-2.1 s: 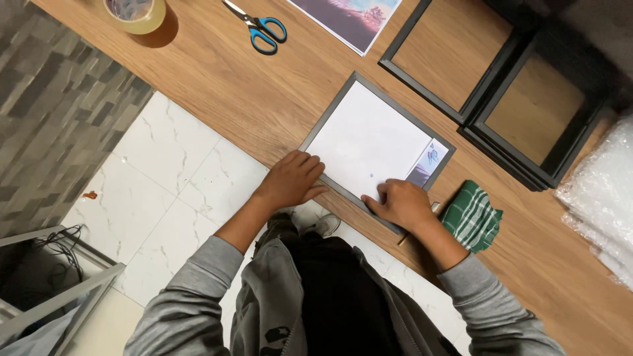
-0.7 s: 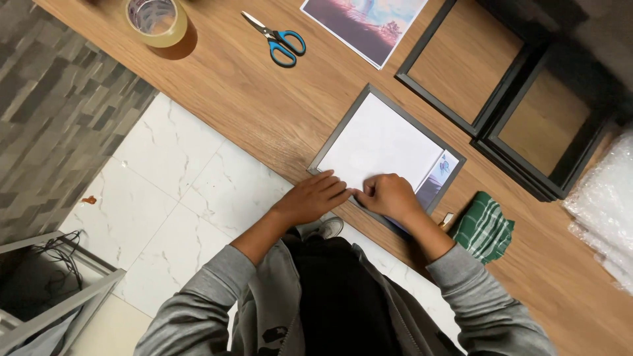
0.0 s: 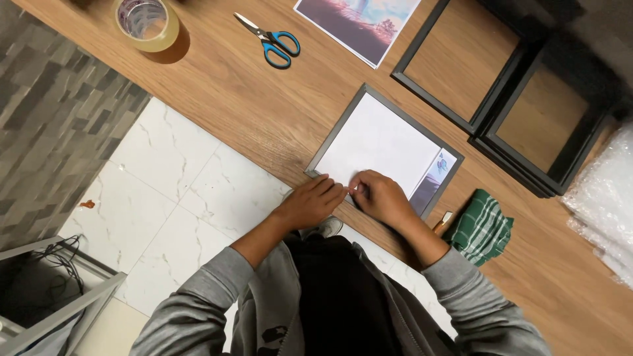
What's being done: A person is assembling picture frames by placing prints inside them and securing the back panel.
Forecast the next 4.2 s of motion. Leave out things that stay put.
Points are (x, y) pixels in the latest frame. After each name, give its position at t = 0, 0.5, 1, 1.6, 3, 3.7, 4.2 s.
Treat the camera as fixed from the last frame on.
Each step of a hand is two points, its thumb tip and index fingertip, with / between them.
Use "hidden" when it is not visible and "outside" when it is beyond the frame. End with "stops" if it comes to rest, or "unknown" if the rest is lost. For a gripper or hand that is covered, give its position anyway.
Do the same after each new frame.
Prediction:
left hand: (341, 202)/(342, 194) (339, 202)/(335, 192) (346, 224)/(355, 198) (366, 249)/(372, 213) (380, 247)/(396, 228) (390, 219)/(416, 188) (396, 218)/(412, 171)
right hand: (353, 196)/(352, 190) (372, 210)/(377, 206) (398, 227)/(403, 224) (401, 230)/(404, 227) (406, 239)/(431, 170) stops

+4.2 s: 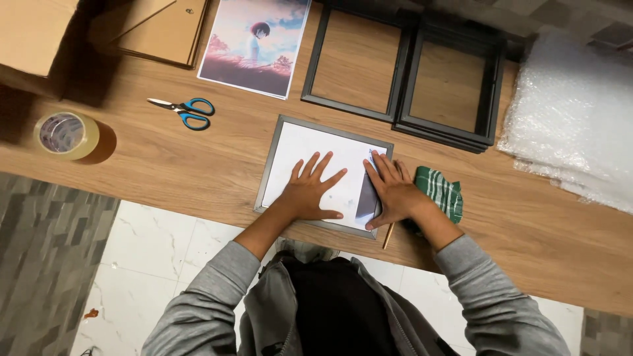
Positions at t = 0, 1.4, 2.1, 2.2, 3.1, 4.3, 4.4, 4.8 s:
brown backing board with stand: (163, 26) (163, 26) (163, 26) (163, 26) (155, 0) (150, 12) (150, 12) (141, 7)
open cardboard box: (38, 42) (38, 42) (38, 42) (38, 42) (38, 42) outside outside outside
left hand: (345, 218)/(345, 171) (282, 168)/(280, 144) (270, 158)/(267, 131) (251, 145)/(248, 122) (148, 59)/(161, 74) (10, 96)/outside (9, 88)/outside outside
right hand: (367, 233)/(365, 161) (373, 229)/(365, 165) (336, 184)/(341, 135) (306, 155)/(311, 122) (198, 52)/(210, 56) (204, 57)/(214, 59) stops

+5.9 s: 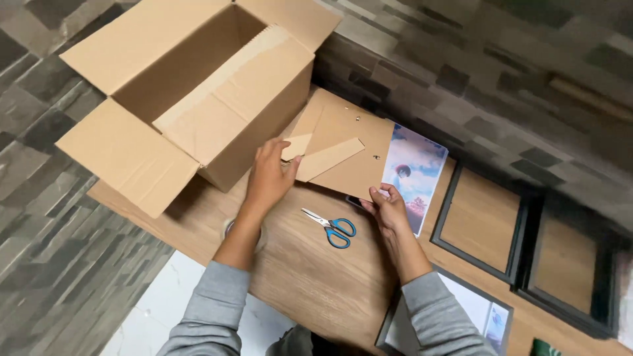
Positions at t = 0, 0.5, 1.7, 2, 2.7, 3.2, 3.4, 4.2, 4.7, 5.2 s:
brown backing board with stand: (345, 150) (416, 233) (488, 335) (481, 330) (476, 328) (475, 328) (479, 331) (494, 334) (496, 336) (500, 339)
left hand: (298, 160)/(289, 144) (352, 168)/(352, 164) (427, 297)/(419, 282) (422, 306)/(432, 284) (412, 308)/(424, 285) (412, 308)/(424, 286) (413, 315)/(424, 286) outside/(507, 330) outside/(501, 328) outside/(504, 338)
right hand: (373, 187)/(376, 185) (466, 259)/(463, 251) (508, 345)/(505, 337) (502, 345)/(500, 335) (502, 351)/(501, 341) (499, 351)/(498, 342) (499, 352)/(506, 342) (492, 352)/(509, 341) outside/(504, 342) outside

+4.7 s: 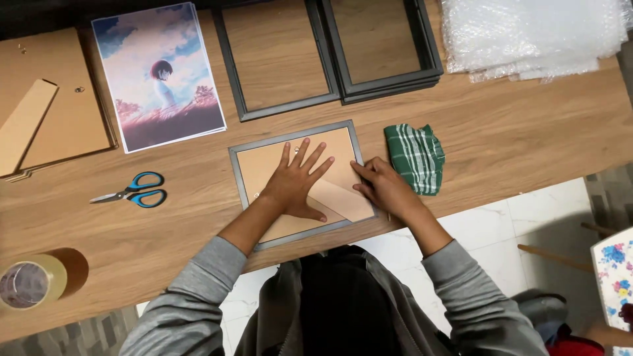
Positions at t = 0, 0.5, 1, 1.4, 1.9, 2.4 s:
left hand: (325, 222)/(334, 159) (336, 221)/(342, 165) (338, 226)/(344, 167) (339, 223)/(346, 170) (312, 224)/(303, 163) (282, 241)/(261, 170)
right hand: (355, 187)/(351, 164) (369, 199)/(358, 180) (369, 206)/(363, 198) (359, 221)/(363, 200) (358, 224)/(355, 193) (359, 208)/(334, 152)

